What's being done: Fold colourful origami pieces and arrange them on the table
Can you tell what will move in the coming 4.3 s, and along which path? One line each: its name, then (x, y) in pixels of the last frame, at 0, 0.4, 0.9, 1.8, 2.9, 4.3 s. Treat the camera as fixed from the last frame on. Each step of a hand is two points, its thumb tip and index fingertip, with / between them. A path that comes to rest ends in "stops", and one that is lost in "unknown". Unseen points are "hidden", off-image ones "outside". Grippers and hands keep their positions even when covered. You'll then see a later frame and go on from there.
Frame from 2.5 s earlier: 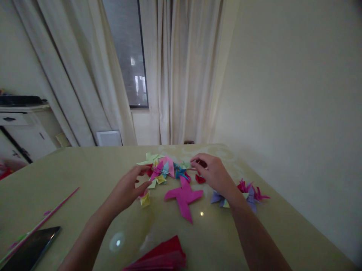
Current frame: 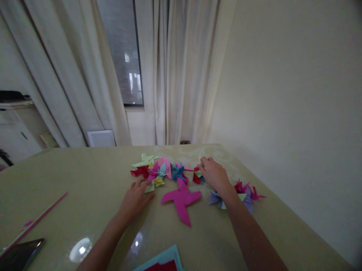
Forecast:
yellow origami flower: (202, 161) (200, 167) (198, 174) stops
yellow origami flower: (159, 181) (159, 181) (159, 181) (159, 181) (162, 193) (198, 167)
light green folded paper triangle: (150, 187) (149, 191) (150, 183) (190, 166) outside hidden
magenta origami crane: (154, 172) (154, 172) (154, 172) (154, 172) (154, 172) (208, 170)
left hand: (151, 191)/(151, 184) (148, 194)/(147, 188) (137, 195)/(137, 195) (161, 188)/(159, 192) (143, 230)/(149, 213) (171, 183)/(171, 172)
right hand: (199, 165)/(200, 164) (185, 171)/(186, 167) (171, 191)/(170, 184) (193, 161)/(191, 162) (165, 194)/(163, 194) (206, 168)/(204, 169)

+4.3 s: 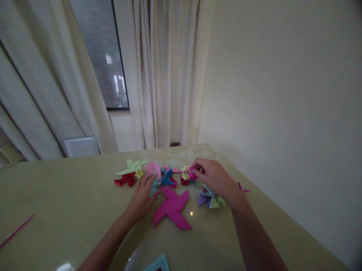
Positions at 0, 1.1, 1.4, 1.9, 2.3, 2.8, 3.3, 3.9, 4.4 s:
magenta paper pinwheel: (173, 207) (173, 207) (173, 207) (173, 207) (173, 207) (177, 214) (172, 211) (167, 211) (159, 214)
magenta origami crane: (193, 172) (212, 179) stops
light blue origami crane: hidden (164, 181) (209, 171) (212, 181) (214, 191) stops
light blue folded paper triangle: (154, 189) (154, 189) (147, 188) (141, 182) (156, 186) (190, 170) (215, 175) (205, 171) (166, 173)
left hand: (159, 189)/(159, 177) (156, 178)/(156, 176) (149, 192)/(147, 183) (134, 190)/(137, 190) (153, 188)/(155, 191) (171, 230)/(176, 203) (162, 213)/(163, 209) (163, 212)/(165, 193) (165, 196)/(169, 192)
right hand: (192, 170)/(191, 171) (170, 182)/(169, 183) (215, 170)/(214, 172) (193, 171)/(190, 171) (163, 191)/(163, 193) (200, 171)/(198, 175) (221, 172)/(220, 174) (212, 173)/(211, 174) (167, 183)/(165, 184)

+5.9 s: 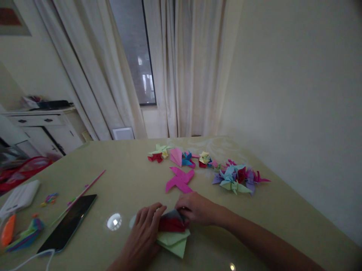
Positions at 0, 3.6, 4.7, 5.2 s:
light green folded paper triangle: (174, 242) (144, 212) (141, 199) (142, 201)
pink folded paper triangle: (176, 157) (159, 200) (151, 200) (151, 208)
stack of red and blue folded papers: (170, 225) (149, 197) (144, 187) (146, 189)
left hand: (151, 234)/(166, 210) (161, 208)/(159, 197) (155, 201)/(153, 201) (157, 205)/(153, 203)
right hand: (181, 215)/(178, 219) (156, 197)/(157, 199) (159, 194)/(153, 195) (152, 207)/(149, 192)

